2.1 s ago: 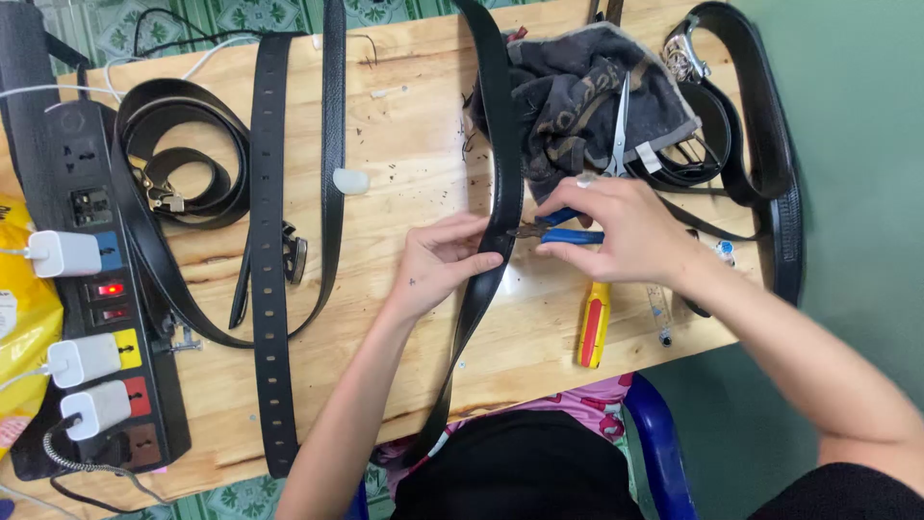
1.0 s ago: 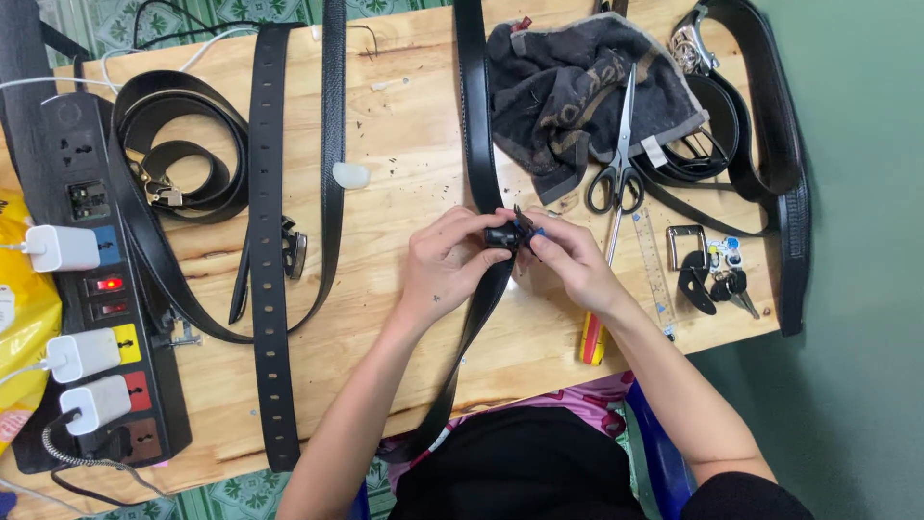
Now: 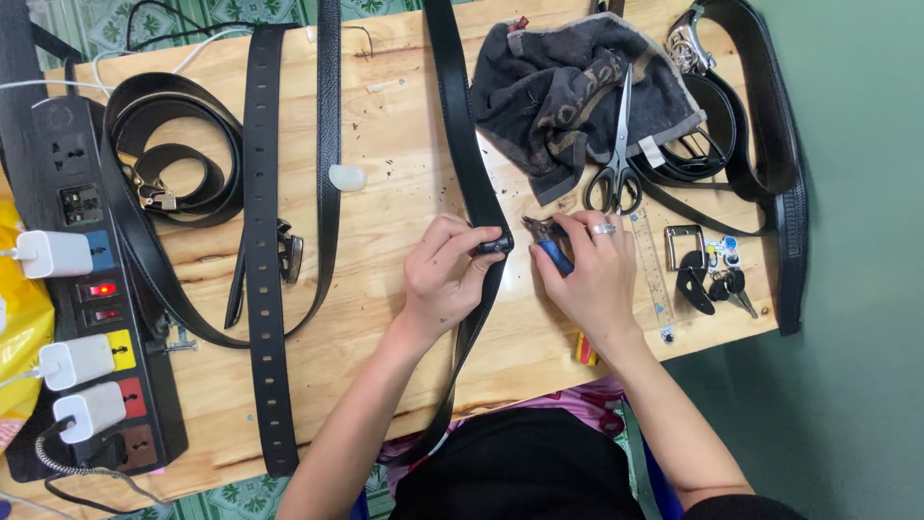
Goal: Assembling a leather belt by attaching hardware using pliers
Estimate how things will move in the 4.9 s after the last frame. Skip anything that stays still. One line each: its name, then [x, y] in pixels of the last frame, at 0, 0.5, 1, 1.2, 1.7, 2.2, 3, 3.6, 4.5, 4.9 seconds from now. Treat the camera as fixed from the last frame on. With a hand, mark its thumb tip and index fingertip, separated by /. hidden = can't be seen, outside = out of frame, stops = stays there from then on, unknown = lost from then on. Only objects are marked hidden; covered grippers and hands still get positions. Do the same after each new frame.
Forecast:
black leather belt strap: [492, 244] [495, 245] [492, 242] [489, 239] [502, 254] [506, 250] [519, 245] [497, 250] [458, 234] [461, 237]
blue-handled cutting pliers: [550, 244] [548, 246] [548, 252] [548, 252] [548, 252] [548, 252] [548, 252] [548, 252] [547, 216] [523, 265]
left hand: [505, 245]/[498, 229] [501, 243]/[501, 231] [501, 240]/[495, 224] [501, 241]/[495, 226] [510, 246]/[514, 241] [522, 251]/[519, 231] [532, 259]/[522, 214] [508, 240]/[506, 238] [461, 222]/[460, 226] [460, 224]/[462, 226]
right hand: [536, 246]/[555, 222] [533, 249]/[553, 221] [521, 250]/[523, 218] [500, 249]/[496, 225] [511, 244]/[509, 248] [520, 243]/[515, 238] [534, 249]/[528, 241] [521, 245]/[519, 237] [549, 235]/[566, 241] [551, 249]/[531, 263]

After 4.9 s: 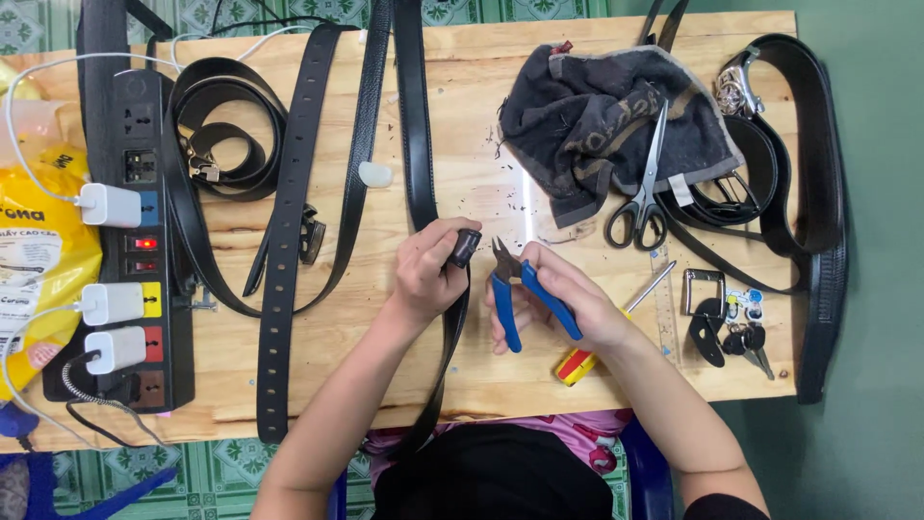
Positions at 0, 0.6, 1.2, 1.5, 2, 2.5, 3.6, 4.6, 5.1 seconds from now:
black leather belt strap: [462, 247] [472, 250] [473, 248] [476, 249] [478, 248] [478, 245] [482, 245] stops
left hand: [463, 235]/[464, 237] [459, 241]/[469, 237] [457, 240]/[471, 237] [460, 240]/[474, 237] [467, 241]/[474, 236] [467, 239]/[474, 238] [466, 241]/[476, 236] stops
right hand: [544, 273]/[525, 284] [527, 276]/[505, 293] [534, 274]/[514, 291] [532, 272]/[513, 292] [531, 270]/[518, 292] [528, 271]/[518, 289] [526, 268]/[527, 294] stops

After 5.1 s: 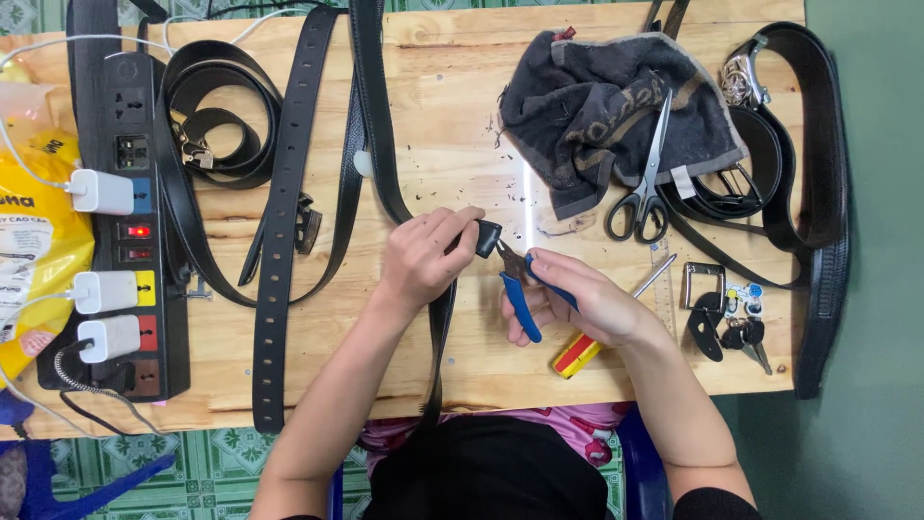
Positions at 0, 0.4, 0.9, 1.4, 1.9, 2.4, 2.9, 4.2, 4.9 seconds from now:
black leather belt strap: [485, 238] [487, 236] [485, 233] [483, 239] [469, 232] [463, 225] [477, 231] [493, 231] [491, 233]
blue-handled cutting pliers: [521, 280] [520, 275] [523, 271] [521, 276] [549, 249] [540, 267] [512, 274] [520, 273] [522, 272]
left hand: [470, 228]/[481, 228] [475, 228]/[481, 230] [469, 225]/[479, 226] [486, 237]/[480, 236] [470, 225]/[472, 225] [477, 225]/[469, 218] stops
right hand: [531, 264]/[525, 292] [533, 256]/[527, 282] [528, 256]/[526, 280] [531, 260]/[525, 286] [559, 261]/[524, 230] [535, 260]/[505, 267] [524, 263]/[474, 282] [526, 255]/[498, 294] [525, 256]/[507, 286]

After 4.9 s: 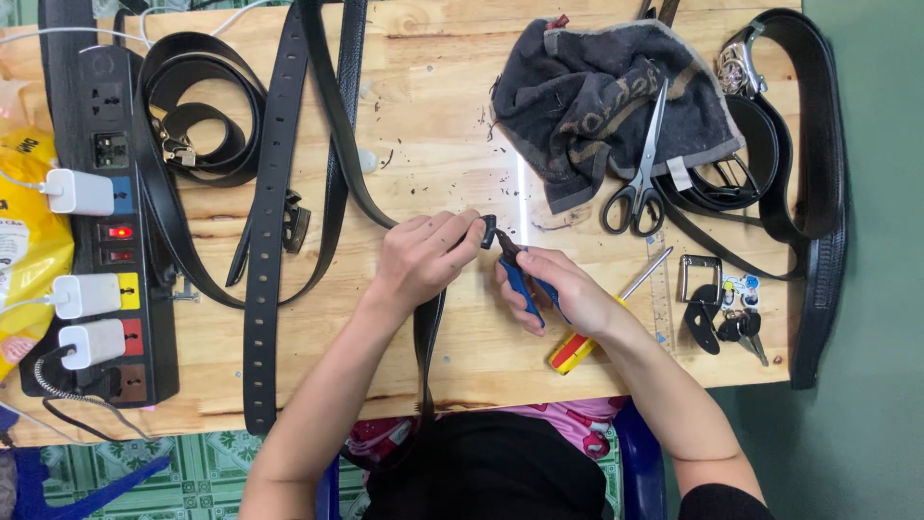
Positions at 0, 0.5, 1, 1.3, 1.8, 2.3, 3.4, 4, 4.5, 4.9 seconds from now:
black leather belt strap: [485, 231] [469, 233] [476, 237] [471, 232] [460, 255] [462, 272] stops
blue-handled cutting pliers: [517, 270] [520, 280] [513, 284] [520, 284] [515, 299] [519, 312] [521, 311] [514, 310] stops
left hand: [469, 227]/[482, 228] [474, 229]/[478, 226] [474, 229]/[480, 231] [480, 239]/[484, 224] [470, 259]/[480, 259] [473, 283]/[480, 273] [470, 301]/[482, 293] [466, 283]/[479, 275] [467, 284]/[480, 278] [468, 292]/[483, 281]
right hand: [520, 254]/[502, 285] [524, 273]/[494, 302] [523, 273]/[476, 300] [532, 272]/[486, 298] [524, 283]/[489, 324] [522, 294]/[503, 325] [507, 299]/[501, 338] [512, 296]/[496, 333] [510, 304]/[481, 328] [512, 301]/[497, 327]

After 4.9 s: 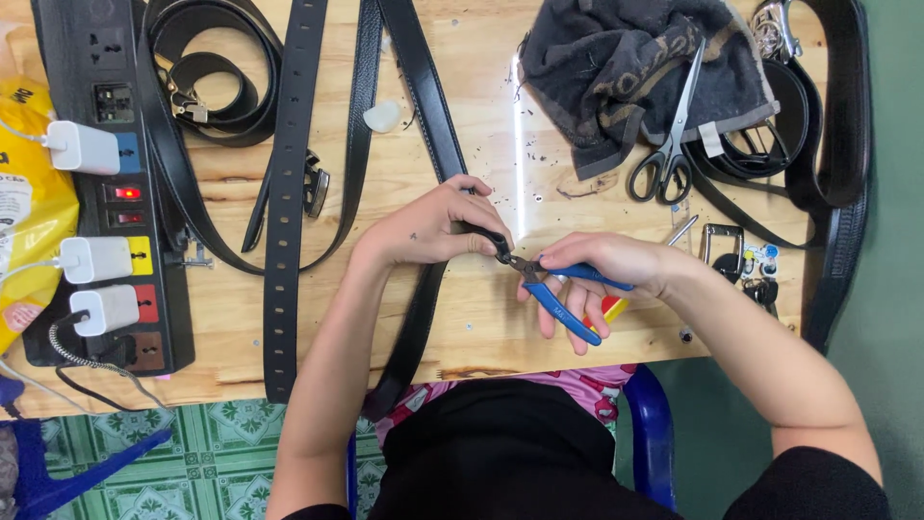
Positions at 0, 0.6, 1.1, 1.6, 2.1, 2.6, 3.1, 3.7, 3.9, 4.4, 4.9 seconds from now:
left hand: [501, 255]/[517, 244] [502, 251]/[512, 244] [500, 236]/[514, 230] [508, 246]/[519, 238] [508, 250]/[519, 240] [506, 238]/[519, 229] [508, 240]/[521, 229] [508, 240]/[519, 224] [507, 241]/[521, 225] [505, 248]/[520, 234] [504, 241]/[517, 227]
right hand: [545, 265]/[528, 292] [539, 265]/[531, 287] [545, 262]/[503, 276] [550, 265]/[524, 289] [547, 263]/[523, 289] [543, 262]/[509, 281] [548, 270]/[502, 281] [547, 271]/[499, 277] [546, 274]/[498, 277] [546, 268]/[499, 278] [545, 263]/[507, 281]

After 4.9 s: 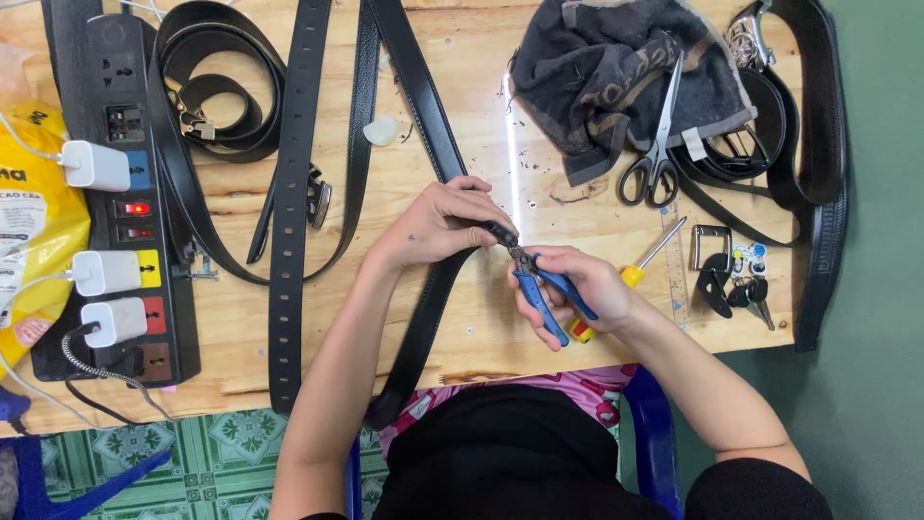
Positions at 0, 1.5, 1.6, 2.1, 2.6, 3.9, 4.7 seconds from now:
black leather belt strap: [500, 234] [501, 240] [500, 238] [497, 238] [497, 246] [497, 256] [495, 235]
blue-handled cutting pliers: [534, 279] [529, 289] [527, 287] [524, 292] [523, 295] [533, 298] [524, 281]
left hand: [501, 242]/[514, 229] [504, 255]/[512, 233] [502, 253]/[510, 230] [502, 253]/[507, 228] [503, 258]/[510, 239] [502, 268]/[512, 251] [501, 253]/[507, 227]
right hand: [542, 263]/[506, 282] [536, 272]/[500, 289] [535, 273]/[501, 290] [544, 283]/[499, 292] [536, 276]/[495, 310] [541, 285]/[496, 303] [538, 265]/[497, 288]

